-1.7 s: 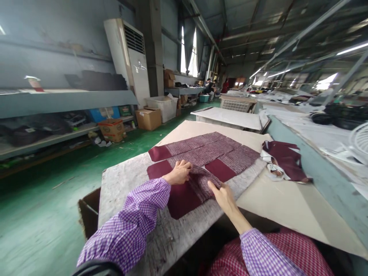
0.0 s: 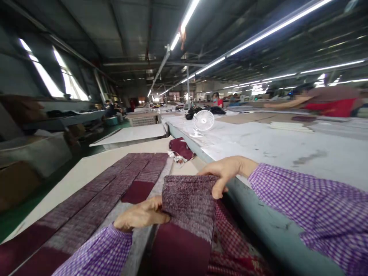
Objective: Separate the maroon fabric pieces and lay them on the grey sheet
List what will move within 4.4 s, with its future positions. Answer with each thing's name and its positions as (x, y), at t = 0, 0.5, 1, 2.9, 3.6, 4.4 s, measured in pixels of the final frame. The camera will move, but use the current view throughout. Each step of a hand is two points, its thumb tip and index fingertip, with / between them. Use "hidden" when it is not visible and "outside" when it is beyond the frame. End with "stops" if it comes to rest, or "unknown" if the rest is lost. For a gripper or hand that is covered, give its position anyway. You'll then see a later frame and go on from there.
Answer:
maroon fabric pieces with grey band: (187, 219) (216, 177) (234, 153) (222, 152) (226, 155) (226, 155)
maroon pocket piece: hidden (299, 197) (294, 195) (278, 180) (263, 180) (266, 187)
right hand: (219, 200)/(201, 192) (276, 187)/(276, 188) (233, 145)/(226, 137) (281, 186)/(286, 192) (273, 177)/(272, 183) (279, 193)/(276, 196)

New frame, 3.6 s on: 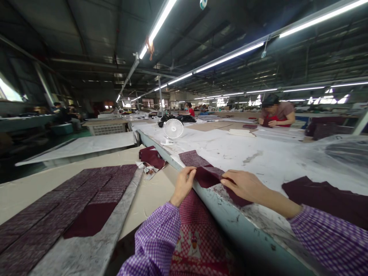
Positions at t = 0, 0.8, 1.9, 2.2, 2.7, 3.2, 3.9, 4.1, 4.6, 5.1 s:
maroon pocket piece: (219, 181) (221, 187) (229, 191) (235, 191) (260, 209) (272, 241) (286, 236) (289, 233) (269, 226) (269, 225)
left hand: (194, 172)/(197, 171) (202, 179)/(204, 177) (207, 184)/(210, 181) (227, 192)/(228, 193) (238, 179)/(248, 187) (245, 205)/(244, 191) (243, 175)/(245, 184) (255, 175)/(256, 189) (256, 199)/(258, 196) (254, 199)/(260, 197)
right hand: (225, 178)/(226, 183) (231, 191)/(230, 193) (236, 191)/(235, 193) (239, 178)/(239, 179) (266, 198)/(263, 201) (279, 216)/(258, 195) (296, 215)/(267, 194) (296, 212)/(269, 194) (269, 205)/(256, 196) (277, 198)/(270, 199)

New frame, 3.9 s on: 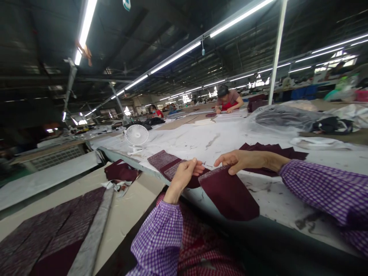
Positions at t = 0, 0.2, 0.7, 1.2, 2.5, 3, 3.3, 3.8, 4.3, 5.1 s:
left hand: (196, 158)/(202, 165) (203, 155)/(210, 166) (213, 173)/(215, 171) (213, 175)/(217, 171) (211, 173)/(218, 174) (204, 177)/(209, 176) (201, 177)/(205, 178) (196, 177)/(201, 178) (194, 179)/(198, 182) (205, 196)/(202, 177)
right hand: (232, 174)/(216, 167) (233, 172)/(218, 166) (222, 175)/(213, 171) (226, 167)/(223, 170) (231, 168)/(225, 171) (222, 172)/(215, 176) (225, 174)/(215, 179) (221, 174)/(205, 177) (221, 173)/(204, 178) (215, 177)/(218, 177)

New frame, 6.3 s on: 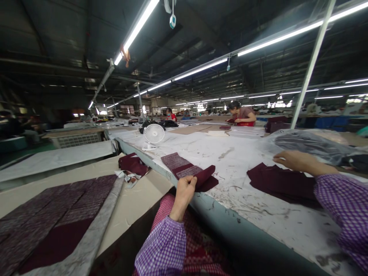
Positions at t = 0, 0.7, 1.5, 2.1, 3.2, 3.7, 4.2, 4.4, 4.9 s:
maroon pocket piece: (204, 176) (200, 174) (168, 163) (195, 180) (172, 163) (167, 177) stops
left hand: (196, 177)/(194, 188) (193, 176)/(191, 185) (160, 172)/(158, 168) (201, 203)/(193, 171) (163, 153)/(162, 160) (201, 187)/(202, 186) unknown
right hand: (262, 156)/(267, 161) (207, 178)/(210, 183) (206, 186)/(202, 182) (205, 185)/(199, 179) (200, 185)/(198, 181) unknown

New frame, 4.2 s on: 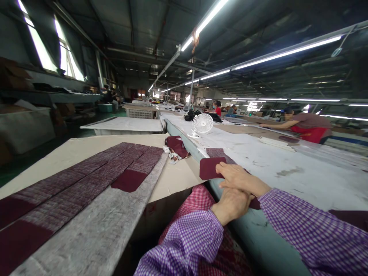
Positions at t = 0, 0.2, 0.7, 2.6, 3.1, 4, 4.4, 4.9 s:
maroon pocket piece: (212, 168) (213, 167) (212, 166) (257, 192) (263, 174) (292, 242) (297, 236) (300, 239)
right hand: (221, 182)/(218, 175) (219, 170)/(222, 173) (218, 174)/(219, 176) (268, 185)/(263, 182) (283, 172)/(274, 162) (302, 221)/(281, 192) (303, 217)/(291, 203) (310, 213)/(302, 214)

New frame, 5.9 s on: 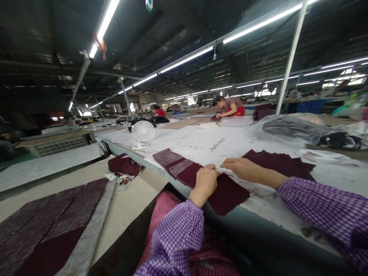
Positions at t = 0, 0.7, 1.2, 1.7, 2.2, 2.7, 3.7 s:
left hand: (217, 174)/(221, 177) (206, 178)/(209, 180) (203, 177)/(206, 179) (196, 178)/(200, 180) (195, 176)/(199, 174) (201, 184)/(202, 182) (192, 174)/(195, 177)

